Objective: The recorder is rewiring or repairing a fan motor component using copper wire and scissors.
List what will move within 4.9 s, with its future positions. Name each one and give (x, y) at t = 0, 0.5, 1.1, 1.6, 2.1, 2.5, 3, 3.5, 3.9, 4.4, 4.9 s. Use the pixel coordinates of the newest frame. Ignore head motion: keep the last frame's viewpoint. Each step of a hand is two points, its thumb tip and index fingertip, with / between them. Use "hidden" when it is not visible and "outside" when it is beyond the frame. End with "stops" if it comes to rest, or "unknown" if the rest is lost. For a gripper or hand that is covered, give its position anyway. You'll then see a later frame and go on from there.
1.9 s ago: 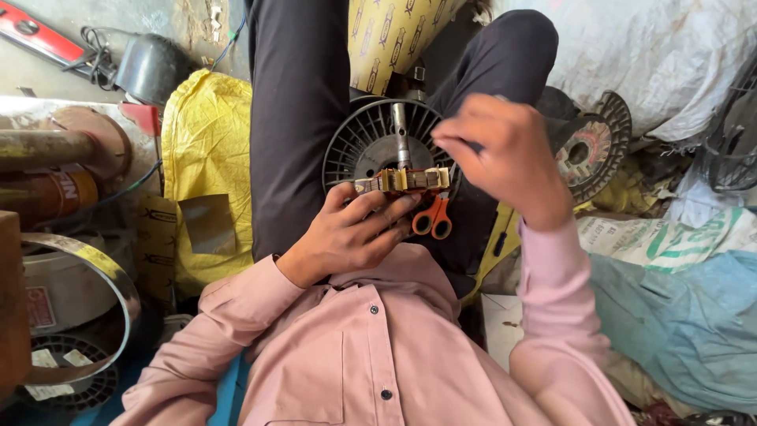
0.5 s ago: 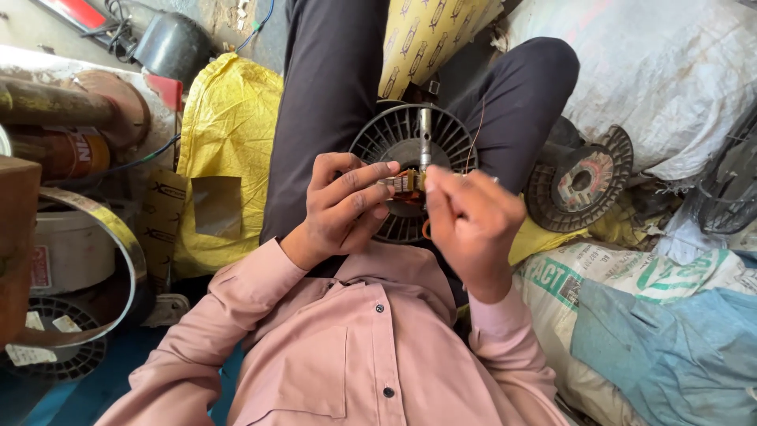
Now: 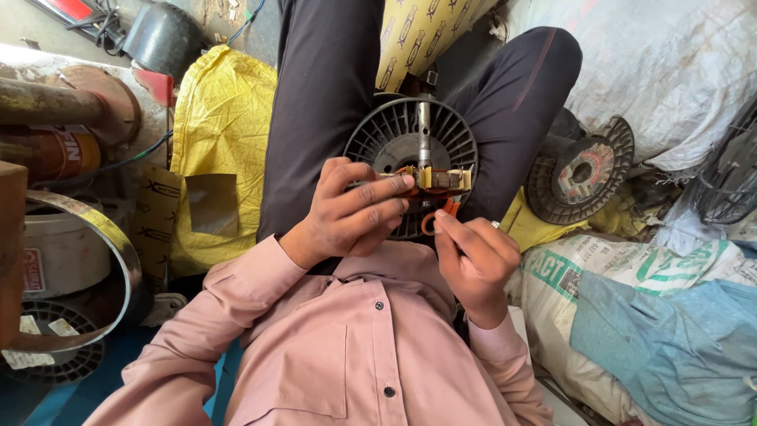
fan motor stator with metal shaft: (426, 179) (427, 182) (430, 183) (429, 186) (429, 187) (426, 185) (423, 189) (441, 195) (429, 190) (423, 184) (425, 182)
thin copper wire: (528, 80) (501, 76) (501, 84) (497, 96) (503, 99) (499, 92) (472, 130) (447, 165) (467, 129) (500, 71) (509, 82)
left hand: (401, 212)/(402, 202) (397, 202)/(401, 184) (413, 208)/(427, 164) (409, 208)/(424, 168) (410, 209)/(424, 167) (408, 206)/(418, 168) (414, 239)/(430, 234) (422, 235)/(430, 202) (419, 212)/(435, 160) (413, 210)/(432, 158) (408, 198)/(409, 182)
right hand: (437, 218)/(439, 210) (419, 198)/(421, 188) (430, 218)/(433, 207) (425, 220)/(430, 210) (436, 218)/(440, 210) (435, 218)/(434, 209) (487, 210)/(494, 208) (441, 131)/(459, 123) (438, 171)/(452, 172) (439, 173)/(443, 172) (429, 221)/(427, 212)

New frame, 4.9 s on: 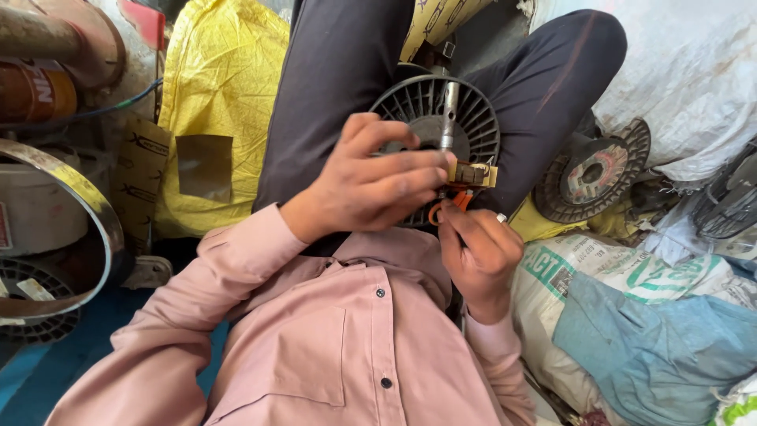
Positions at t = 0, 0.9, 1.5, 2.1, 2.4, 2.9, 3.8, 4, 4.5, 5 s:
fan motor stator with metal shaft: (455, 173) (445, 177) (453, 173) (448, 159) (436, 164) (432, 153) (439, 146) (448, 154) (444, 154) (442, 157)
thin copper wire: (561, 71) (600, 60) (601, 60) (523, 100) (567, 83) (559, 74) (543, 56) (536, 72) (523, 96) (619, 25)
left hand: (432, 187)/(440, 172) (444, 200)/(424, 163) (453, 193)/(437, 169) (440, 166)/(440, 162) (426, 210)/(442, 207) (409, 202)/(419, 202) (420, 171)/(449, 113) (414, 171)/(431, 116) (411, 187)/(414, 182) (428, 205)/(433, 197)
right hand: (445, 211)/(445, 202) (425, 228)/(430, 221) (428, 224)/(429, 219) (431, 196)/(436, 188) (462, 220)/(468, 216) (473, 114)/(474, 112) (446, 159)/(452, 166) (429, 195)/(440, 175) (434, 177)/(434, 171) (466, 200)/(472, 194)

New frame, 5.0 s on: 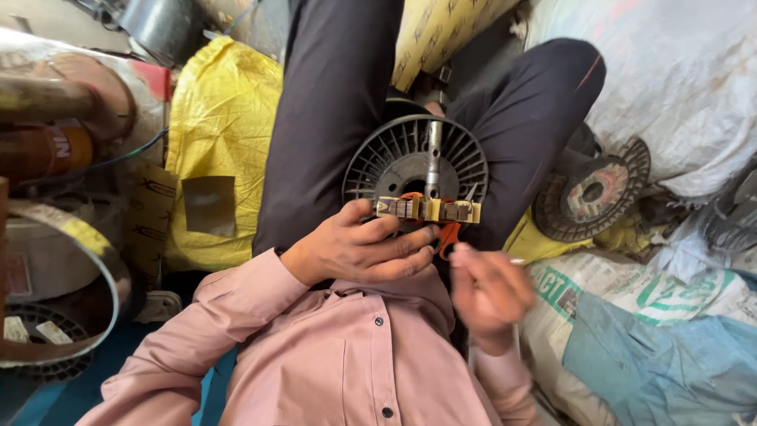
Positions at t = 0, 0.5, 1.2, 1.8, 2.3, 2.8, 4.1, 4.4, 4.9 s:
fan motor stator with metal shaft: (429, 209) (426, 210) (429, 211) (424, 211) (432, 218) (427, 209) (428, 211) (439, 226) (445, 220)
thin copper wire: (588, 73) (571, 102) (567, 102) hidden hidden hidden hidden hidden hidden
left hand: (422, 257)/(424, 251) (416, 241)/(405, 249) (424, 225)/(415, 191) (425, 253)/(438, 247) (407, 245)/(417, 207) (411, 231)/(425, 175) (412, 252)/(439, 244) (423, 257)/(452, 191) (404, 220)/(414, 199)
right hand: (459, 248)/(464, 243) (481, 200)/(496, 195) (486, 197)/(497, 191) (474, 182)/(482, 178) (435, 164)/(450, 164) (433, 164)/(448, 169) (479, 171)/(486, 174) (446, 146)/(450, 145) (441, 256)/(443, 254)

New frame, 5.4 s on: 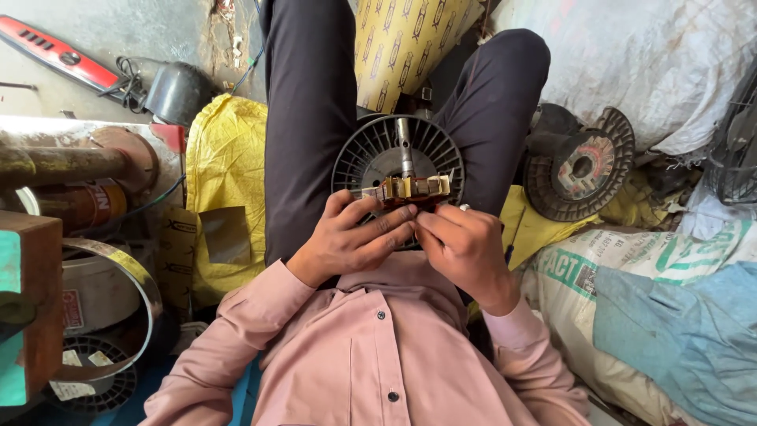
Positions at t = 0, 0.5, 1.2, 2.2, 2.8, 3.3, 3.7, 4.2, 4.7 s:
fan motor stator with metal shaft: (408, 188) (403, 213) (400, 229) (401, 232) (399, 230) (411, 232) (411, 211) (415, 200) (412, 200)
thin copper wire: (471, 78) (501, 85) hidden hidden hidden hidden hidden hidden hidden
blue-handled screwdriver: hidden hidden hidden hidden hidden hidden (445, 111) (439, 84) (426, 87)
left hand: (399, 231)/(411, 225) (408, 231)/(383, 190) (403, 251)/(392, 234) (397, 255)/(382, 242) (401, 253)/(390, 250) (403, 259)/(386, 259) (398, 244)/(389, 248) (391, 236)/(391, 238) (394, 233)/(394, 230)
right hand: (420, 222)/(421, 221) (415, 246)/(415, 242) (402, 232)/(406, 226) (535, 252)/(530, 241) (517, 269)/(527, 249) (617, 238)/(606, 193) (490, 143)/(468, 145) (465, 149)/(453, 154) (444, 161)/(437, 150)

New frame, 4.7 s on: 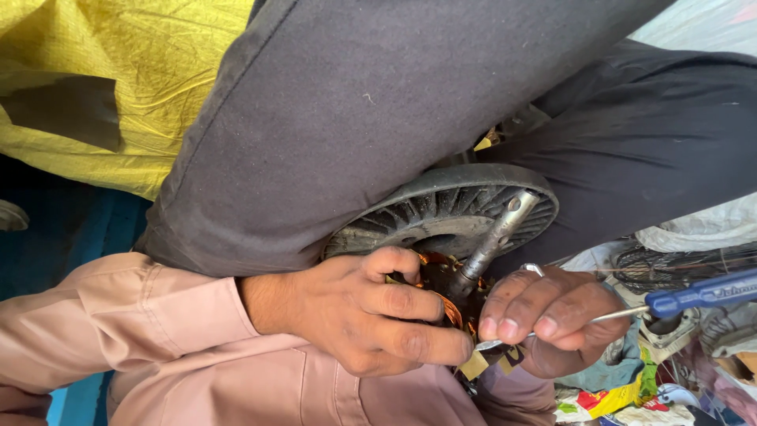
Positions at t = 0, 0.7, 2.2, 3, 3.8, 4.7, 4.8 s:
fan motor stator with metal shaft: (457, 301) (454, 303) (451, 305) (451, 306) (458, 263) (454, 243) (469, 247)
thin copper wire: hidden hidden hidden hidden outside (675, 112) (679, 136)
blue-handled screwdriver: (654, 306) (651, 333) hidden hidden (481, 278) stops
left hand: (412, 334)/(417, 342) (420, 337)/(432, 339) (409, 334)/(430, 340) (409, 337)/(414, 343) (418, 303)/(421, 312) (418, 234)/(484, 229) (381, 249)/(415, 304)
right hand: (545, 344)/(551, 323) (575, 351)/(542, 336) (541, 407)/(535, 383) (510, 419)/(510, 395) (483, 194)/(482, 193) (397, 315)/(407, 324) (396, 308)/(406, 315)

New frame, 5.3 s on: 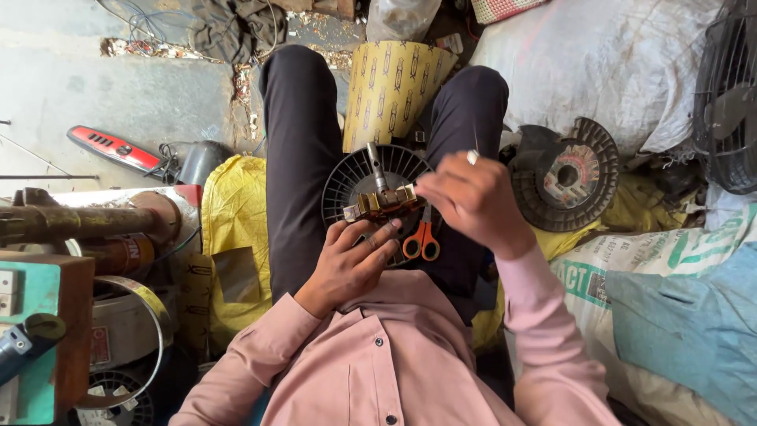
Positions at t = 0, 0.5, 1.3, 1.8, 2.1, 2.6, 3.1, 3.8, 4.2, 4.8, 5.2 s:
fan motor stator with metal shaft: (384, 204) (387, 199) (393, 198) (388, 197) (390, 194) (380, 198) (391, 199) (381, 196) (372, 190) (389, 197) (389, 201)
thin copper wire: (475, 133) (433, 94) hidden hidden (447, 103) (433, 121) (435, 112) (437, 101) (440, 98) (465, 95) (456, 89)
left hand: (382, 249)/(392, 242) (372, 216)/(388, 167) (397, 248)/(404, 237) (381, 214)/(392, 168) (359, 196)/(379, 173) (338, 188)/(349, 158) (386, 247)/(403, 234) (370, 219)/(379, 174) (344, 190)/(360, 151) (399, 246)/(410, 230) (385, 242)/(398, 226)
right hand: (417, 187)/(430, 185) (383, 149)/(391, 144) (441, 203)/(453, 211) (390, 145)/(397, 144) (393, 215)/(397, 216) (388, 194)/(388, 190) (429, 219)/(432, 219) (385, 165)/(391, 170) (380, 178)/(385, 177) (422, 226)/(424, 222) (403, 154)/(408, 150)

